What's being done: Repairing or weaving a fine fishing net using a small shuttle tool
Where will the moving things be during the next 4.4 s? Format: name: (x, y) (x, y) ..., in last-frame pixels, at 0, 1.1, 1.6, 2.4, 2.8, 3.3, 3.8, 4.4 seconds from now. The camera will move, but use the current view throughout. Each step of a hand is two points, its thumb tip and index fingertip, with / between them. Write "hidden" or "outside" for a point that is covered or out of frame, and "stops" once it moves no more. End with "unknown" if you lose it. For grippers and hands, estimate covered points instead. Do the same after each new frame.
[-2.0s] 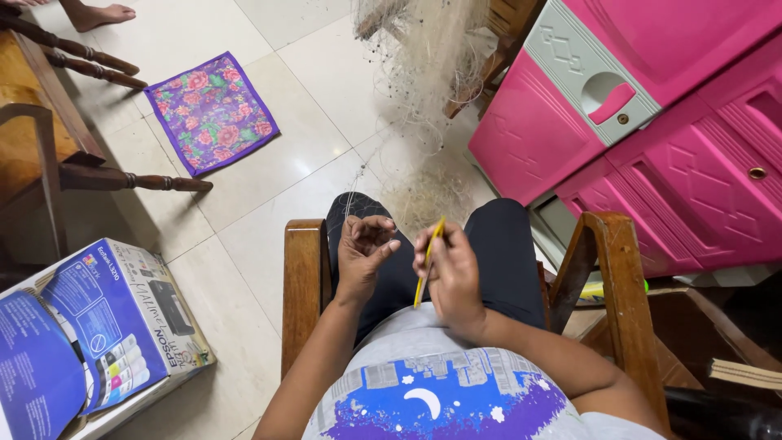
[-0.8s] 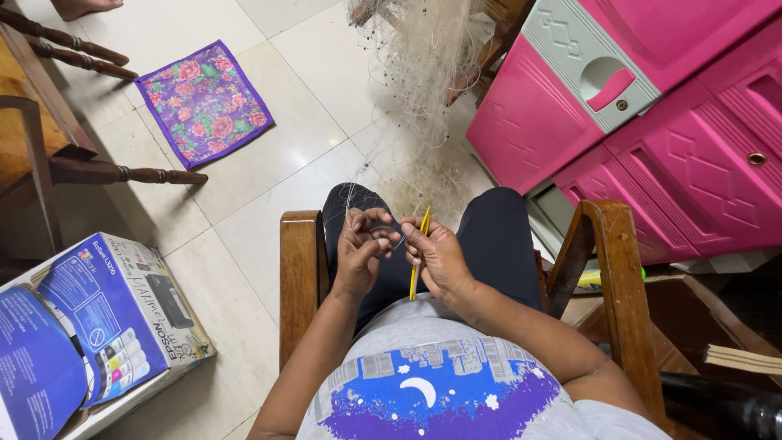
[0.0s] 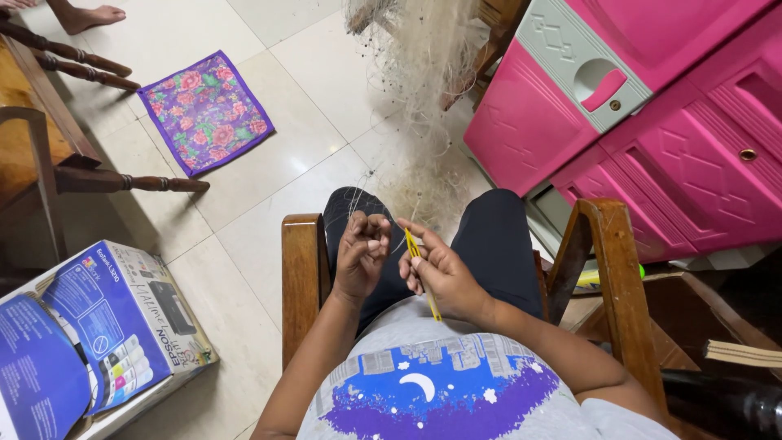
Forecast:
yellow netting shuttle: (420, 269) (363, 335) (366, 337) (370, 334) (371, 335) (369, 329) (408, 249) (416, 241)
left hand: (379, 242)/(356, 232) (395, 239)/(359, 238) (398, 245)/(363, 241) (394, 236)/(364, 242) (402, 244)/(367, 241) (405, 251)/(376, 248) (386, 258)/(366, 243) (401, 254)/(364, 245)
right hand: (411, 259)/(399, 224) (373, 326)/(347, 334) (375, 329)/(349, 337) (379, 325)/(353, 335) (378, 325)/(352, 336) (378, 324)/(355, 331) (404, 260)/(396, 248) (417, 245)/(413, 237)

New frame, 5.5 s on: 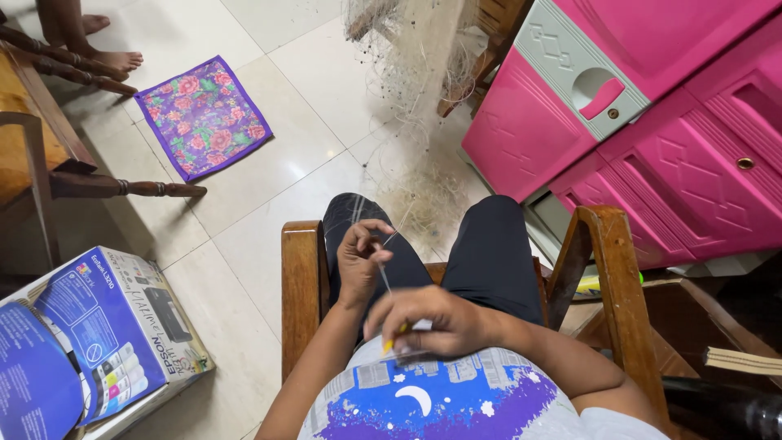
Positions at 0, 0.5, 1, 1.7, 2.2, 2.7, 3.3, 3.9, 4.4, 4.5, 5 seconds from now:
yellow netting shuttle: (396, 337) (399, 242) (396, 246) (394, 246) (437, 265) (462, 239) (427, 260) (449, 206) (422, 240) (409, 265) (391, 310)
fine translucent fishing net: (415, 98) (412, 97) (414, 99) (420, 102) (424, 100) (433, 102) (435, 95) (434, 95) (438, 99) (438, 98) (426, 100)
left hand: (389, 250)/(361, 250) (385, 255)/(357, 248) (364, 244)/(365, 244) (373, 252)/(382, 252) (411, 248)/(378, 257) (396, 241)/(372, 251) (402, 227)/(379, 254) (392, 227)/(375, 252) (404, 238)/(385, 256) (406, 235)/(384, 253) (380, 226)/(382, 240)
right hand: (394, 339)/(385, 340) (401, 248)/(396, 243) (398, 247)/(396, 246) (401, 246)/(401, 238) (433, 268)/(438, 263) (461, 238)/(463, 233) (427, 251)/(422, 256) (415, 219)/(419, 214) (404, 269)/(397, 265) (401, 302)/(395, 301) (390, 308)/(387, 307)

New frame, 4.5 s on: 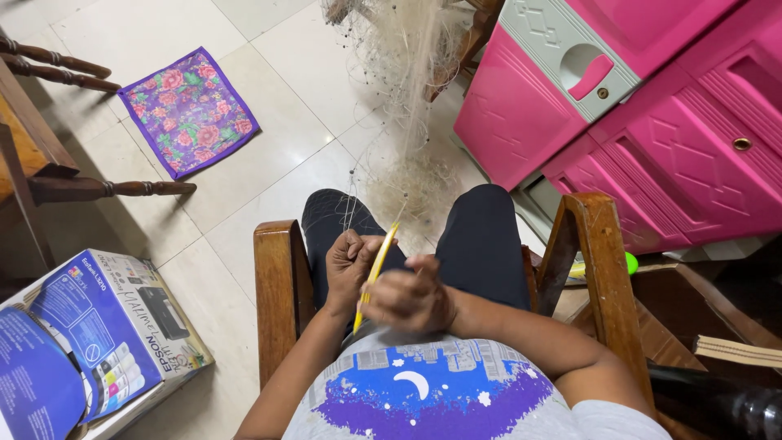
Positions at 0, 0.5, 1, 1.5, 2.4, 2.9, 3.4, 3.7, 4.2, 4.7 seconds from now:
yellow netting shuttle: (375, 271) (361, 317) (451, 257) (431, 278) (409, 244) (348, 218) (347, 212) (341, 225) (296, 342) (259, 372)
fine translucent fishing net: (403, 90) (392, 93) (390, 84) (389, 84) (368, 93) (358, 88) (360, 86) (363, 90) (361, 92) (369, 94)
left hand: (377, 237)/(355, 257) (352, 228)/(355, 242) (325, 225)/(339, 241) (320, 222)/(336, 228) (312, 244)/(323, 252) (307, 243)/(316, 248) (307, 242)/(315, 245) (316, 237)/(330, 245) (303, 235)/(318, 252) (319, 239)/(320, 245)
right hand: (367, 311)/(362, 310) (359, 315)/(356, 315) (429, 281)/(433, 284) (428, 283)/(421, 275) (391, 239)/(366, 235) (326, 219)/(315, 232) (323, 218)/(315, 230) (305, 267)/(312, 258) (277, 363)/(277, 358) (263, 381)/(252, 375)

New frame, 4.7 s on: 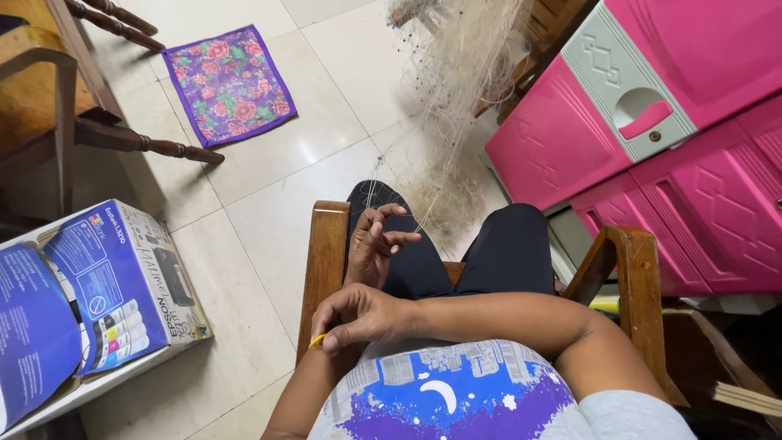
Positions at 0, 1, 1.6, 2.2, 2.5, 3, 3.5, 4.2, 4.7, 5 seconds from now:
yellow netting shuttle: (320, 339) (335, 340) (426, 170) (367, 254) (467, 195) (415, 302) (409, 325) (459, 295) stops
fine translucent fishing net: (457, 95) (465, 87) (459, 79) (456, 85) (453, 90) (454, 90) (446, 92) (454, 91) stops
left hand: (378, 224)/(376, 231) (381, 206)/(359, 222) (382, 209)/(363, 226) (386, 215)/(362, 231) (384, 212)/(361, 232) (383, 219)/(356, 221) (384, 214)/(355, 217) (370, 241)/(346, 221) (364, 221)/(341, 219) (358, 212)/(337, 219)
right hand: (323, 347)/(313, 340) (333, 335)/(328, 337) (405, 167)/(408, 182) (362, 249)/(362, 243) (465, 213)/(459, 200) (399, 317)/(379, 304) (392, 343)/(380, 337) (457, 302)/(449, 301) (447, 296)/(443, 297) (438, 305)/(434, 304)

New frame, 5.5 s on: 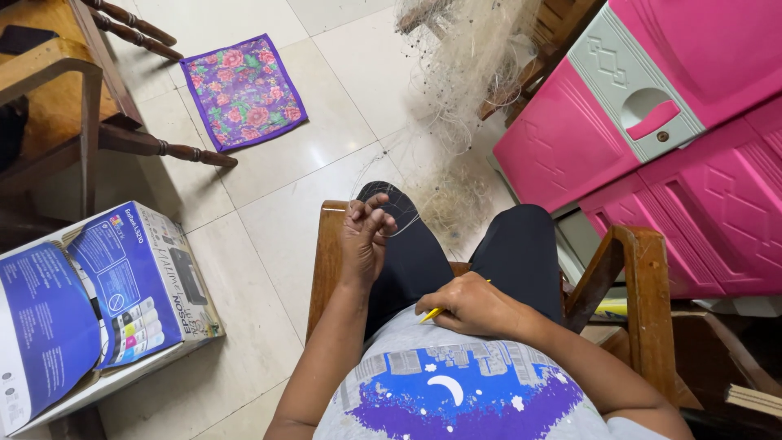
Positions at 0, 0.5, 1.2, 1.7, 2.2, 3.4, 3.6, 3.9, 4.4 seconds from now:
yellow netting shuttle: (450, 303) (453, 241) (438, 229) (436, 228) (436, 255) (412, 338) (421, 275) (417, 256) (411, 257)
fine translucent fishing net: (462, 95) (463, 91) (466, 87) (466, 88) (466, 97) (472, 116) stops
left hand: (380, 210)/(359, 215) (389, 208)/(364, 218) (391, 215)/(366, 228) (395, 220)/(369, 230) (391, 228)/(371, 229) (406, 263)/(382, 267) (381, 256)/(374, 261) (363, 253)/(376, 264) (353, 241)/(381, 263)
right hand: (434, 315)/(426, 314) (426, 215)/(412, 217) (412, 203)/(402, 194) (410, 205)/(412, 207) (414, 258)/(406, 250) (395, 344)/(385, 336) (426, 281)/(407, 275) (422, 258)/(412, 256) (418, 254)/(417, 252)

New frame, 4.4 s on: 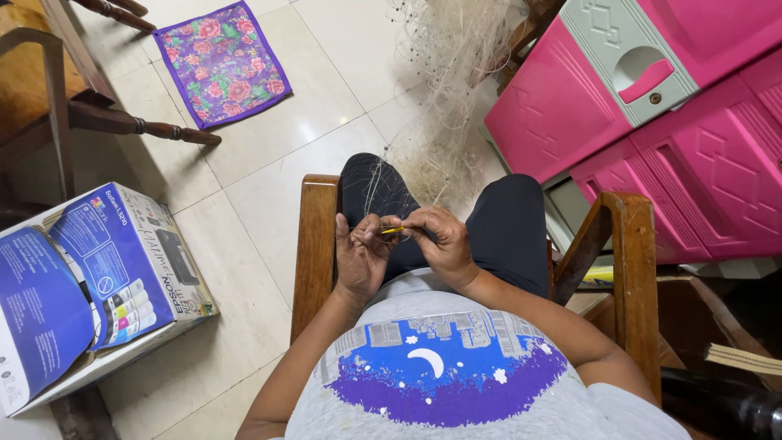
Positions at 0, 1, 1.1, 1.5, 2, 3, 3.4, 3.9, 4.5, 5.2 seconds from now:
yellow netting shuttle: (396, 231) (393, 238) (387, 241) (462, 245) (505, 270) (449, 191) (432, 192) (400, 216) (436, 228) (444, 275)
fine translucent fishing net: (450, 83) (445, 84) (445, 84) (438, 79) (439, 84) (447, 70) (447, 73) (448, 72) (445, 69) (453, 66)
left hand: (336, 216)/(366, 238) (323, 224)/(373, 242) (323, 226)/(373, 243) (377, 237)/(363, 236) (376, 229)/(354, 237) (382, 206)/(362, 236) (381, 209)/(364, 234) (383, 213)/(372, 230) (354, 196)/(354, 214) (359, 213)/(329, 216)
right hand: (403, 227)/(401, 225) (398, 235)/(402, 229) (396, 238)/(394, 233) (456, 247)/(455, 247) (477, 274)/(465, 277) (418, 198)/(413, 179) (403, 202)/(413, 193) (379, 235)/(371, 228) (424, 241)/(422, 224) (417, 287)/(405, 277)

